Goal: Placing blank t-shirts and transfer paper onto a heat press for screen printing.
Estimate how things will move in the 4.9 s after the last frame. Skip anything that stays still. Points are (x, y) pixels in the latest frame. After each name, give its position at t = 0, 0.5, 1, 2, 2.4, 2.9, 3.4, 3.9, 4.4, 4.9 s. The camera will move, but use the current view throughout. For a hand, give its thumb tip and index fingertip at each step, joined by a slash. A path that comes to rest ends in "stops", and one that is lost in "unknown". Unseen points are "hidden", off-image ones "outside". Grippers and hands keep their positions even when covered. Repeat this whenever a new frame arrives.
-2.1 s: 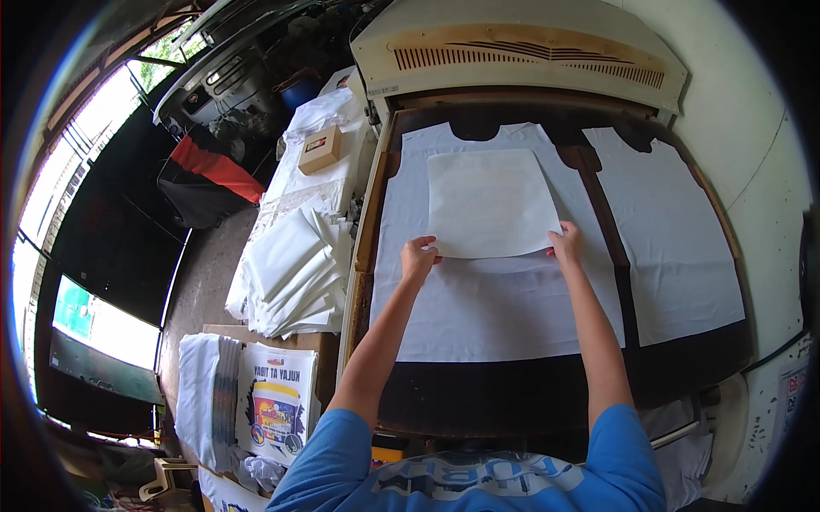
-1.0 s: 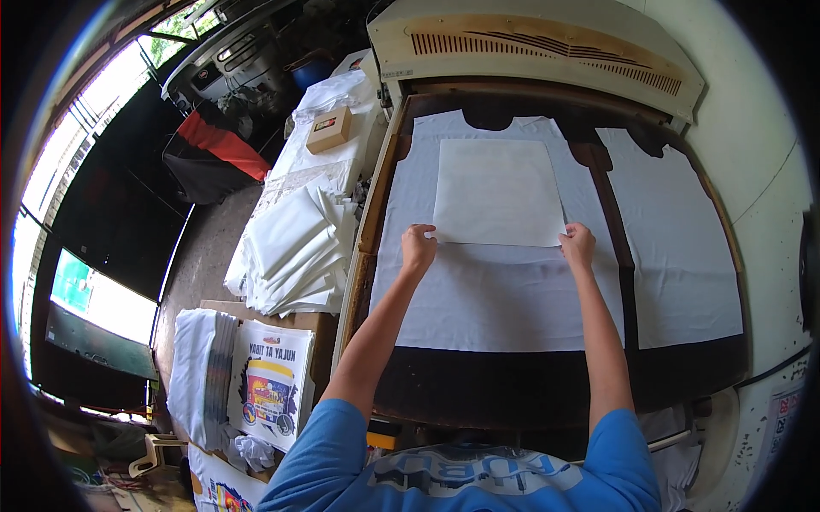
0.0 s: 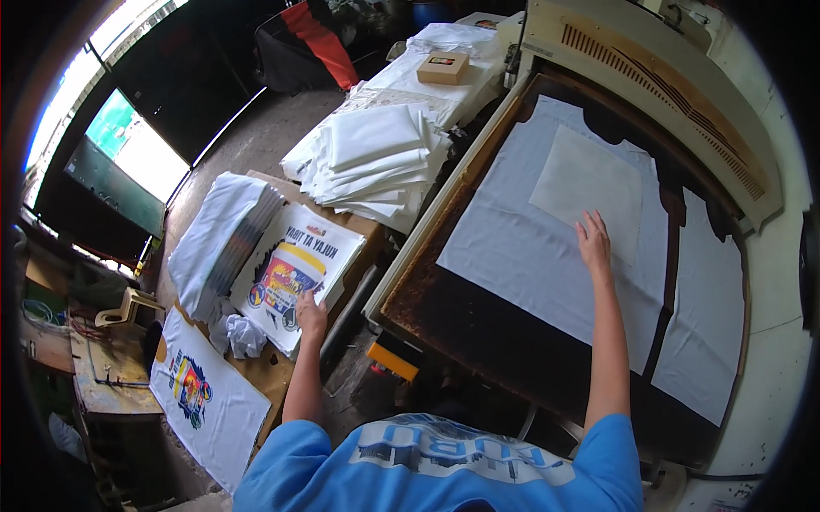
printed transfer paper sheet: (295, 271) (288, 282) (292, 274) (594, 392) (678, 430) (787, 343) (735, 301) (717, 295) stops
left hand: (323, 301)/(316, 291) (304, 332)/(306, 331) (305, 322)/(309, 319) (562, 482)/(572, 443) (676, 475)/(686, 446) (783, 342)/(799, 305) (698, 318)/(705, 292) (691, 305)/(688, 293) (683, 305)/(683, 294) (687, 317)/(688, 304)
right hand: (581, 225)/(588, 213) (567, 225)/(574, 213) (572, 282)/(584, 262) (593, 466)/(550, 438) (664, 469)/(659, 456) unknown

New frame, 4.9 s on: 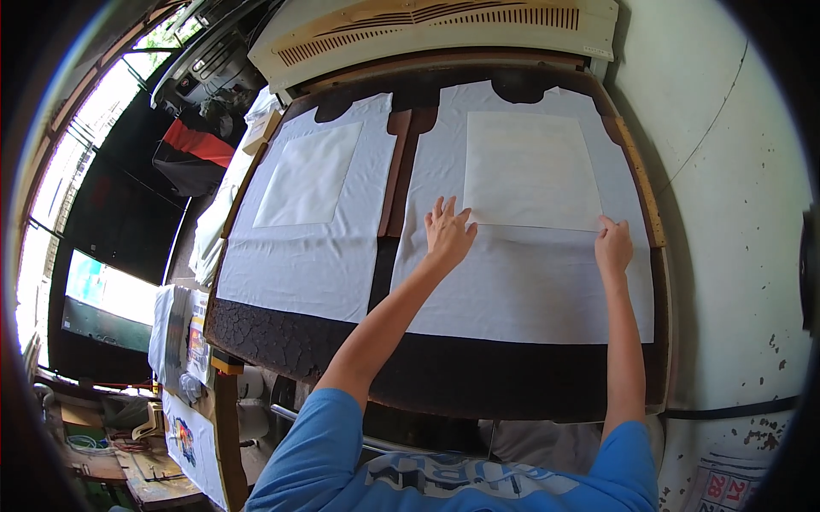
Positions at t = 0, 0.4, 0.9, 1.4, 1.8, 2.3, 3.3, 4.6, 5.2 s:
heat press sliding tray with metal handle: (404, 237) (404, 237) (404, 237) (382, 259) (374, 247) (378, 210) (388, 128) (384, 90) (387, 88)
left hand: (472, 226)/(469, 211) (477, 225)/(471, 207) (387, 334)/(389, 318) (312, 395)/(313, 393) (314, 394)/(314, 389) (318, 339)/(320, 336) (288, 286)/(283, 288) (291, 286)/(290, 301) (290, 290)/(287, 309)
right hand: (607, 230)/(606, 219) (609, 228)/(605, 215) (552, 325)/(549, 315) (432, 426)/(434, 426) (434, 424)/(437, 427) (439, 363)/(442, 367) (399, 194)/(407, 193) (424, 92)/(442, 91) (429, 88)/(446, 85)

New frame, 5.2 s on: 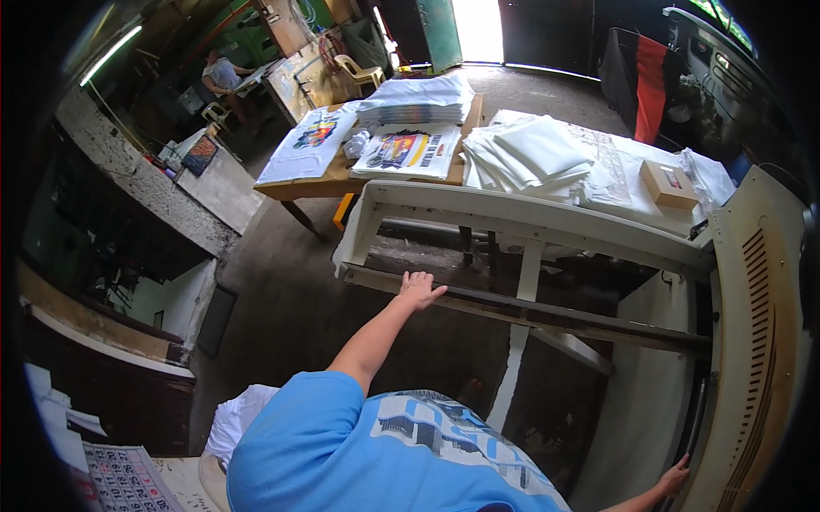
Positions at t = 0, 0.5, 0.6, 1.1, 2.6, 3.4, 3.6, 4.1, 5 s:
left hand: (446, 289)/(430, 280) (445, 292)/(431, 278) (449, 295)/(437, 277) (400, 384)/(402, 377) (299, 331)/(299, 335) (285, 268)/(288, 270) (279, 263)/(282, 266) (290, 230)/(292, 233) (355, 169)/(358, 171)
right hand: (686, 455)/(684, 472) (686, 453)/(695, 463) (690, 457)/(692, 471) (588, 363)/(597, 351) (314, 302)/(321, 300) (306, 253)/(312, 252) (296, 245)/(303, 243) (306, 224)/(312, 225) (411, 207)/(425, 213)

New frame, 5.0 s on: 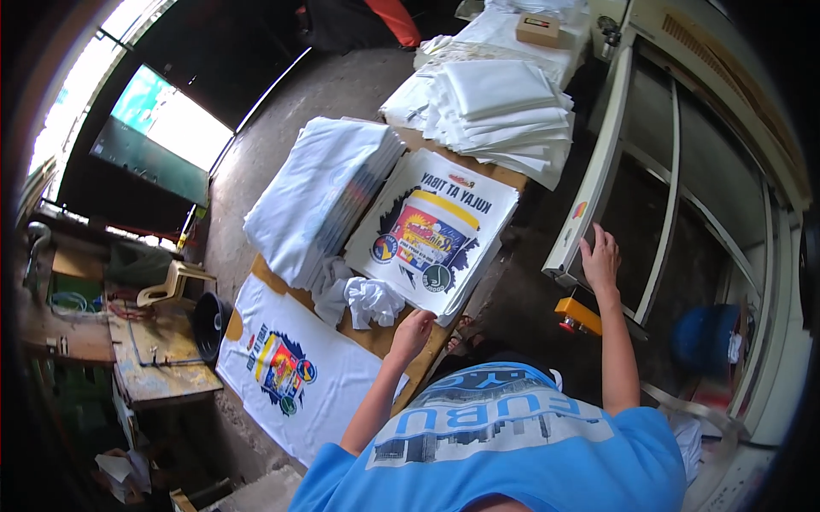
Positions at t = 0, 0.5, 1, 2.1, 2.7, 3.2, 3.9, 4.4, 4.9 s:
left hand: (433, 320)/(436, 317) (475, 300)/(479, 298) (454, 193)/(455, 189) (449, 199)/(438, 185) (448, 199)/(437, 185) (449, 199)/(438, 185) (450, 205)/(437, 189) (448, 201)/(437, 186) (436, 116)/(424, 118)
right hand: (589, 241)/(603, 228) (603, 251)/(606, 252) (612, 254)/(611, 248) (516, 107)/(520, 91) (489, 123)/(478, 115) (483, 77)/(486, 59) (455, 85)/(454, 73) (539, 82)/(550, 78) (554, 96)/(565, 97)

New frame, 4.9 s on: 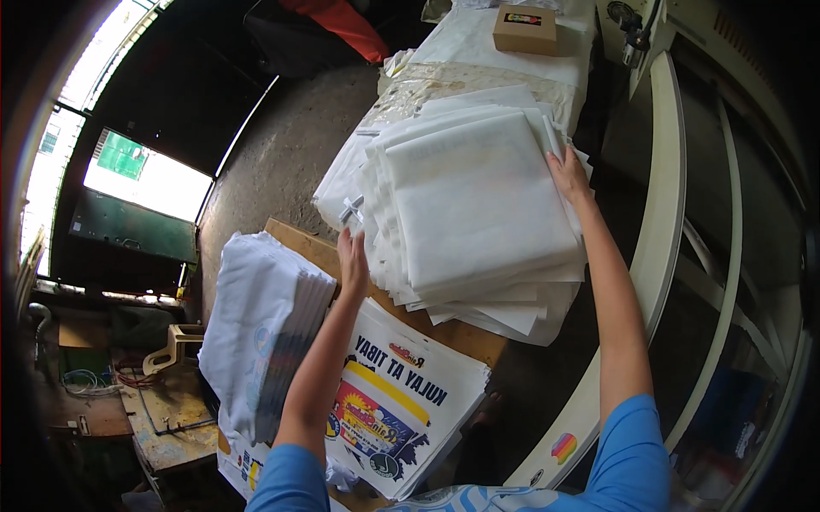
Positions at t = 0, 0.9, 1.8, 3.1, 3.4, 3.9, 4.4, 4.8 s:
stack of white sheets: (477, 207) (476, 211) (474, 205) (451, 221) stops
left hand: (366, 234)/(356, 228) (403, 207)/(382, 187) (473, 238)/(460, 212) (393, 474)/(363, 460) (397, 474)/(361, 456) outside/(329, 509) outside outside
right hand: (552, 155)/(568, 148) (498, 154)/(518, 126) (453, 161)/(452, 139) (396, 294)/(397, 276) (373, 395)/(366, 378) (396, 489)/(389, 478) outside/(368, 505) outside

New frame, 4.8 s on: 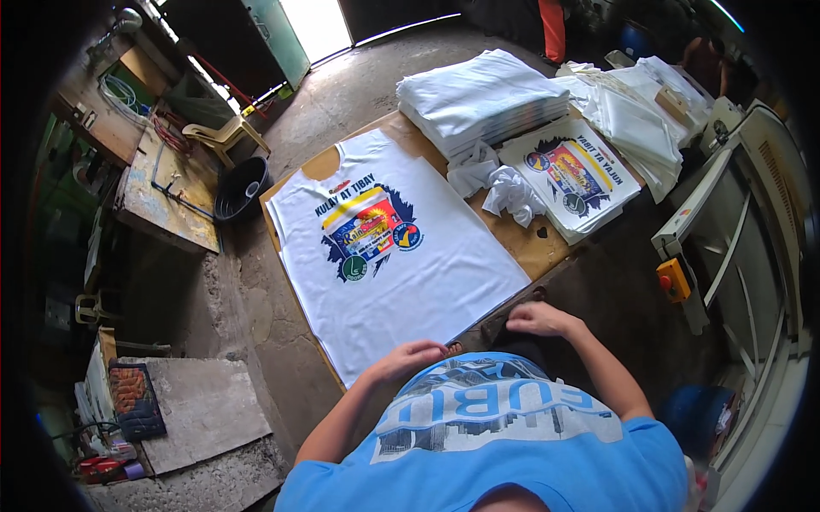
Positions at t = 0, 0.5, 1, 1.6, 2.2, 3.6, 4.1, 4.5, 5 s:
blank white shirt: hidden (635, 501) (635, 501) (635, 501) (635, 501) (626, 501) (625, 497) outside (626, 511)
left hand: (436, 353)/(443, 352) (441, 386)/(440, 388) (444, 382)/(435, 378) (565, 489)/(568, 487) outside outside outside outside outside/(626, 511)
right hand: (511, 328)/(513, 319) (510, 399)/(510, 399) (528, 398)/(531, 397) (515, 478)/(516, 475) outside outside outside outside outside

